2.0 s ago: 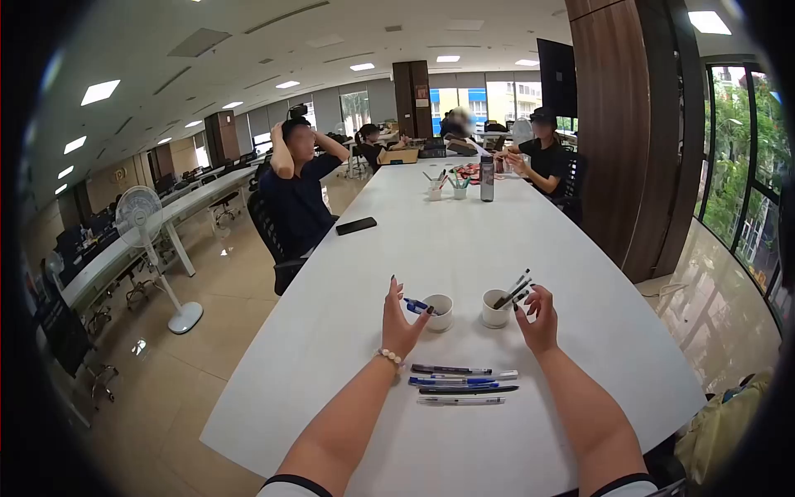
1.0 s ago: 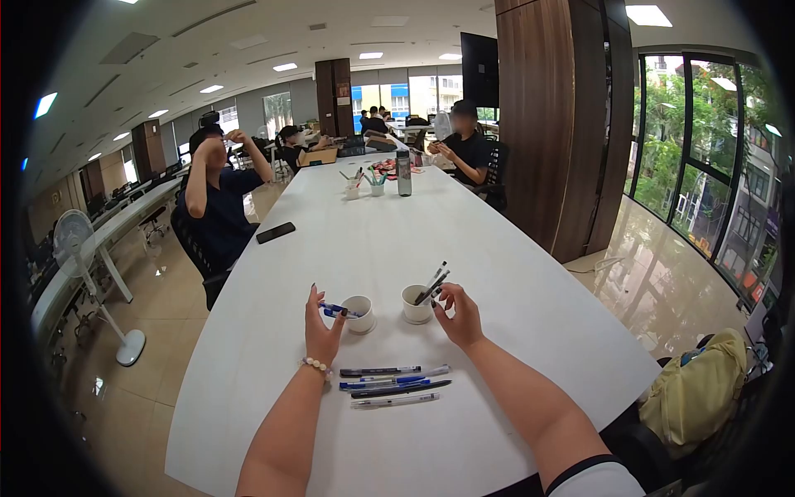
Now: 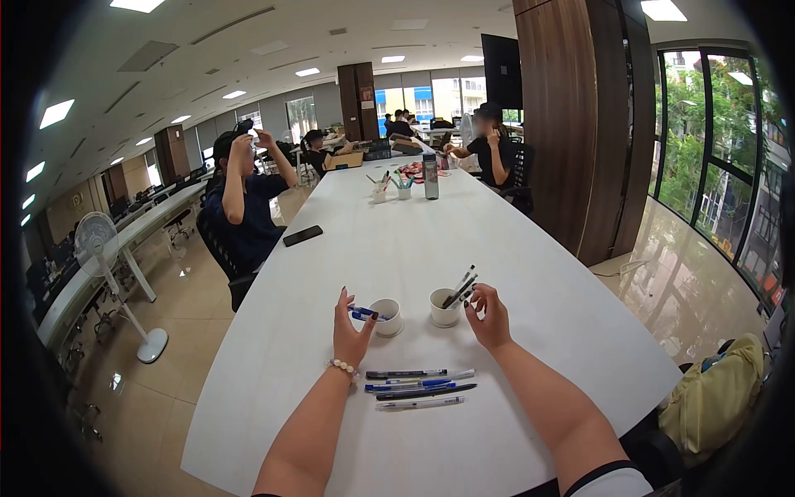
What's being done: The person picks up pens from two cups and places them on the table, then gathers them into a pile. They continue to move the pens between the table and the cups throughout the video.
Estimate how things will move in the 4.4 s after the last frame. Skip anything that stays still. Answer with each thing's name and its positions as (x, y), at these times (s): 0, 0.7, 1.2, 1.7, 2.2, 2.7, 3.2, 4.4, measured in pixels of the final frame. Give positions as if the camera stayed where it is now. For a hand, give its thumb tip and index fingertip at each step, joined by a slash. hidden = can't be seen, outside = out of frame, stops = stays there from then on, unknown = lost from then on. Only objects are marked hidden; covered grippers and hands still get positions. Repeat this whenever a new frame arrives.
black gel pen: (406, 374) (403, 372) (410, 354) (460, 303) stops
clear pen with blue end: (435, 378) (435, 378) (435, 378) (435, 347) (433, 343) (394, 303) (377, 306) (370, 311)
clear pen with blue grip: (404, 386) (404, 386) (404, 386) (404, 386) (404, 386) (404, 386) (404, 386) (402, 358)
left hand: (377, 317)/(343, 291) (377, 315)/(342, 290) (375, 314)/(341, 289) (406, 344)/(406, 333) (402, 348)/(401, 342) (373, 308)/(370, 307) (369, 308)/(362, 310) (380, 373)/(372, 368)
right hand: (465, 308)/(474, 288) (422, 382)/(422, 369) (424, 355)/(425, 350) (465, 304)/(471, 295) (466, 303)/(470, 293) (464, 304)/(476, 284) stops

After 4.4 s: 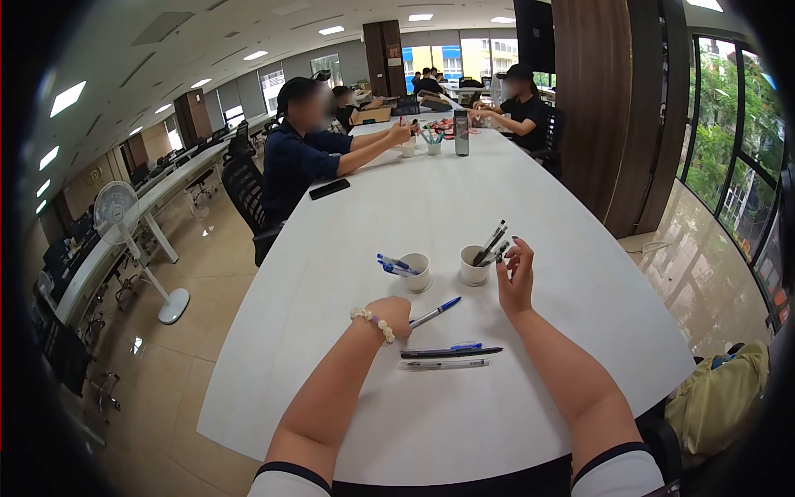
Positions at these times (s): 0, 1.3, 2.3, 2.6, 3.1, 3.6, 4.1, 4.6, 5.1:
clear pen with blue grip: (431, 314) (408, 250) (395, 264) (395, 264) (395, 264) hidden hidden hidden hidden
clear pen with blue cap: (446, 349) (446, 349) (450, 348) (450, 342) (442, 309) (421, 280) (394, 232) (398, 255) (407, 261)
solid black pen: (452, 354) (452, 354) (452, 354) (454, 346) (447, 313) (436, 317) (481, 271) (514, 251) (520, 249)
left hand: (405, 330)/(398, 324) (400, 247)/(395, 238) (448, 352)/(442, 342) (441, 351)/(438, 343) (429, 319)/(423, 314) (416, 282)/(409, 280) (399, 249)/(388, 245) (400, 261)/(399, 250) (404, 261)/(404, 245)
right hand: (498, 264)/(513, 241) (500, 265)/(513, 241) (502, 264)/(516, 241) (505, 264)/(519, 240) (459, 319)/(448, 297) (458, 314)/(441, 278) (470, 291)/(461, 273) (502, 261)/(512, 238) (520, 251)/(540, 230)

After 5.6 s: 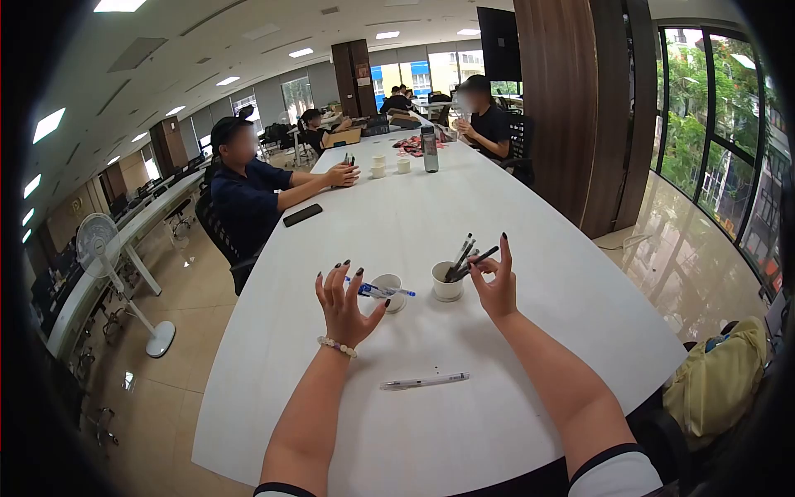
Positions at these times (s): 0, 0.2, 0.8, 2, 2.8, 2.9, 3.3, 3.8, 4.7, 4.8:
clear pen with blue cap: (390, 291) (390, 291) (390, 291) (390, 291) hidden hidden hidden hidden (350, 243) (360, 262)
clear pen with black tip: (425, 381) (425, 381) (425, 381) (461, 265) hidden hidden hidden hidden hidden hidden
left hand: (383, 302)/(360, 272) (386, 305)/(352, 270) (402, 309)/(406, 281) (380, 292)/(328, 263) (373, 306)/(366, 288) (369, 306)/(365, 294) (358, 300)/(354, 292) (351, 296)/(356, 292) (332, 249)/(339, 241) (346, 263)/(356, 256)
right hand: (473, 267)/(501, 233) (472, 265)/(491, 235) (419, 334)/(411, 320) (469, 261)/(473, 256) (504, 255)/(512, 241) stops

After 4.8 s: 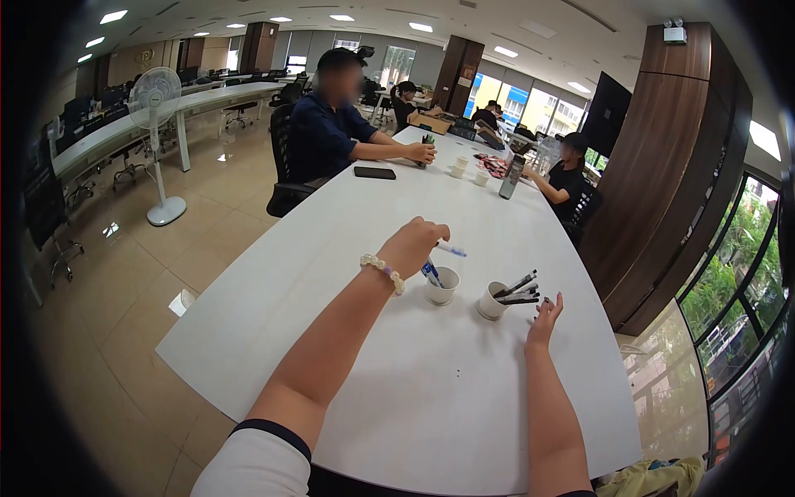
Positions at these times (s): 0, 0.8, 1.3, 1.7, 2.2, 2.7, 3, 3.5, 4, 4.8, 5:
clear pen with blue cap: (445, 246) (429, 254) (421, 258) (421, 258) (422, 258) hidden hidden hidden hidden hidden hidden
bunch of blue pens: (430, 272) (430, 272) (430, 272) (430, 272) (434, 268) (437, 267) (438, 265) (439, 266) (435, 263) (442, 265) (450, 266)
left hand: (431, 241)/(442, 239) (448, 260)/(452, 227) (451, 289)/(425, 259) (448, 289)/(436, 267) (447, 284)/(438, 265) (443, 281)/(443, 276) (446, 279)/(445, 276) (439, 278)/(446, 273) (433, 275)/(428, 264) (442, 288)/(438, 263) (453, 286)/(445, 267)
right hand: (546, 302)/(557, 293) (541, 303)/(557, 293) (533, 311)/(553, 295) (527, 312)/(548, 293) stops

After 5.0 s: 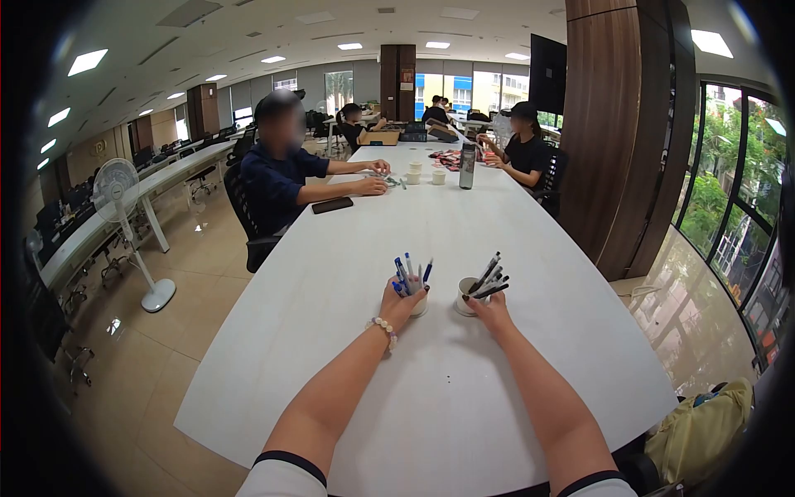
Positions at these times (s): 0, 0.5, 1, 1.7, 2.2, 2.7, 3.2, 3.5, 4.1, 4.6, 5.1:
bunch of blue pens: (410, 277) (424, 285) (388, 279) (399, 282) (460, 339) (439, 346) (447, 346) (444, 348) (446, 354) (450, 352) (454, 350)
bunch of black pens: (488, 280) (494, 278) (486, 280) (495, 281) (495, 280) (494, 276) (477, 283) (460, 307) (443, 339) (448, 339) (453, 339)
left hand: (425, 293)/(415, 277) (428, 301)/(420, 281) (410, 289)/(407, 283) (414, 284)/(411, 281) (459, 335)/(462, 333) (444, 351)/(453, 341) (475, 368)/(474, 326) (473, 372)/(472, 342) (418, 322)/(407, 306) unknown
right hand: (466, 302)/(475, 282) (475, 277)/(475, 273) (464, 280)/(468, 276) (469, 281)/(475, 275) (475, 281)/(487, 263) (474, 285)/(488, 270) (468, 291)/(475, 286) (458, 325)/(463, 305) (486, 329)/(490, 305) (511, 314)/(504, 308) (481, 325)/(479, 307)

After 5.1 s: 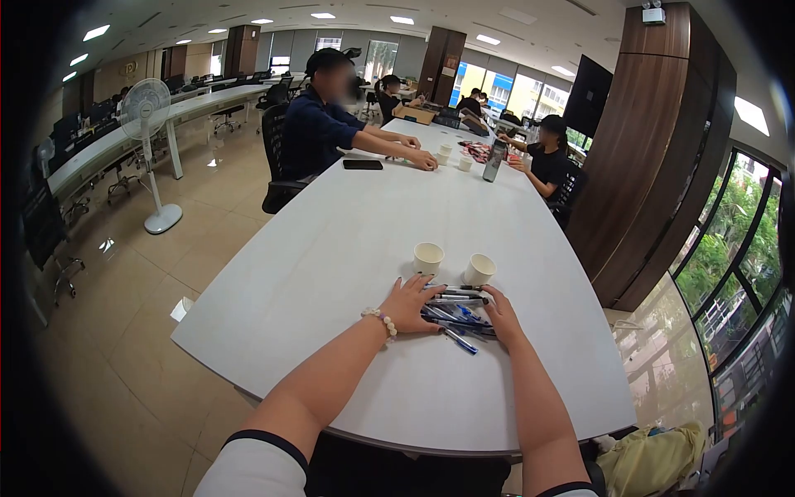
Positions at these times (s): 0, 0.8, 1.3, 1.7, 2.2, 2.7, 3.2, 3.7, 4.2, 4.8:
left hand: (438, 332)/(444, 288) (432, 334)/(442, 286) (428, 317)/(434, 272) (429, 327)/(439, 280) (424, 298)/(428, 277) (428, 295)/(432, 277) (428, 293)/(432, 276) (436, 304)/(432, 277) (431, 326)/(438, 284) (432, 329)/(439, 279)
right hand: (483, 304)/(484, 287) (467, 350)/(470, 303) (478, 321)/(484, 293) (480, 326)/(482, 302) (477, 311)/(473, 301) (473, 312)/(465, 299) (476, 312)/(468, 298) (481, 314)/(470, 301) (468, 330)/(481, 290) (465, 339)/(475, 295)

